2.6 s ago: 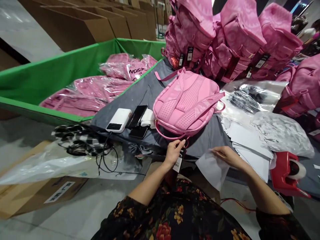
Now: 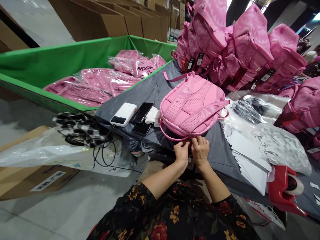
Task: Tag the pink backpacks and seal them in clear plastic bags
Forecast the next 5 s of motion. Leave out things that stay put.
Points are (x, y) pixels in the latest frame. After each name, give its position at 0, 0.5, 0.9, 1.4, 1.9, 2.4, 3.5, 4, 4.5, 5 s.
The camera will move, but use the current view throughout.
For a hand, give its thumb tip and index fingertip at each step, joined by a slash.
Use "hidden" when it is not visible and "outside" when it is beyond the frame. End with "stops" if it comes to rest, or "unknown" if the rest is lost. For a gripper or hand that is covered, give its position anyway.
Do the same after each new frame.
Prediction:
pink backpack: (192, 105) (192, 105) (192, 105) (192, 105) (192, 105) (192, 105) (192, 105) (192, 105) (193, 111) (203, 136)
white tissue paper sheet: hidden hidden (204, 173) (200, 161) (200, 164) (198, 163) (204, 165) (192, 162) (189, 168) (215, 192)
black hang tag with barcode: hidden hidden (198, 163) (193, 165) (194, 166) (193, 166) (194, 166) hidden hidden hidden
left hand: (190, 140)/(190, 142) (191, 145)/(189, 141) (195, 141)/(194, 140) (194, 144)/(191, 144) stops
right hand: (193, 140)/(191, 141) (192, 140)/(191, 143) (193, 139)/(194, 143) (267, 175)/(261, 175) (295, 197)/(294, 206) (277, 189)/(275, 201) (197, 145)/(195, 147) (190, 148)/(195, 147) (189, 142)/(196, 151) (215, 182)/(218, 185)

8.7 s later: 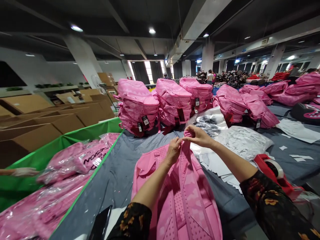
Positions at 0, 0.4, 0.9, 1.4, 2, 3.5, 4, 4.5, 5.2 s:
pink backpack: (175, 195) (177, 208) (179, 200) (182, 208) (185, 209) hidden hidden (173, 179) (169, 174)
left hand: (183, 141)/(185, 141) (197, 188)/(199, 187) (146, 157)/(146, 161) (156, 154)/(157, 156) (164, 165)/(159, 162) unknown
right hand: (181, 139)/(185, 134) (174, 142)/(176, 139) (169, 153)/(167, 145) (170, 157)/(169, 149) (173, 160)/(173, 156) unknown

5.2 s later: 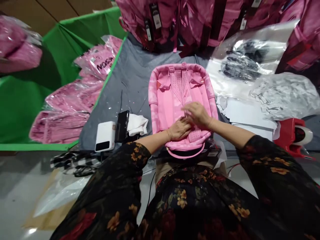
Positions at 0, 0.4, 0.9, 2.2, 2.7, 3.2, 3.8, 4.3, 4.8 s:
pink backpack: (182, 105) (181, 111) (184, 132) (187, 133) stops
clear plastic bag with black print: (245, 63) (245, 63) (245, 63) (248, 64) (221, 86) (201, 102) (198, 103) (206, 108) (171, 28)
left hand: (192, 131)/(191, 130) (187, 121)/(189, 110) (188, 139)/(189, 124) (192, 116)/(190, 103) (190, 102)/(191, 103) (179, 116)/(174, 103) (159, 114)/(164, 111) (161, 107)/(159, 108) (121, 47)/(116, 48)
right hand: (183, 116)/(178, 113) (183, 146)/(182, 145) (181, 126)/(177, 123) (232, 70)/(230, 76) (193, 100)/(197, 106) (186, 98)/(192, 100) (230, 110)/(228, 109) unknown

